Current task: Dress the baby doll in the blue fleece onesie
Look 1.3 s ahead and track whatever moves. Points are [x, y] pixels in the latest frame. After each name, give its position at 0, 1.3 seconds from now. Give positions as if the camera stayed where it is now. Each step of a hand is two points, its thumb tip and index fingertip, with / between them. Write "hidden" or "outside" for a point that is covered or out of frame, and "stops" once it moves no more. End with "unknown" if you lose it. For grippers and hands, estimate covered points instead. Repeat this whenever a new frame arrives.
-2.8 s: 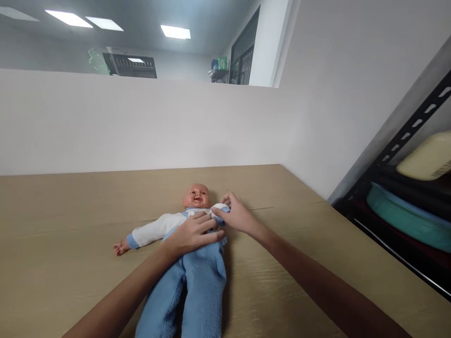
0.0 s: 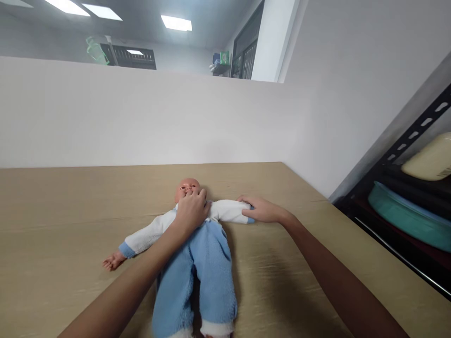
left hand: [208, 202]/[205, 200] [169, 233]/[167, 238]
right hand: [244, 214]/[234, 207] [226, 226]/[230, 223]

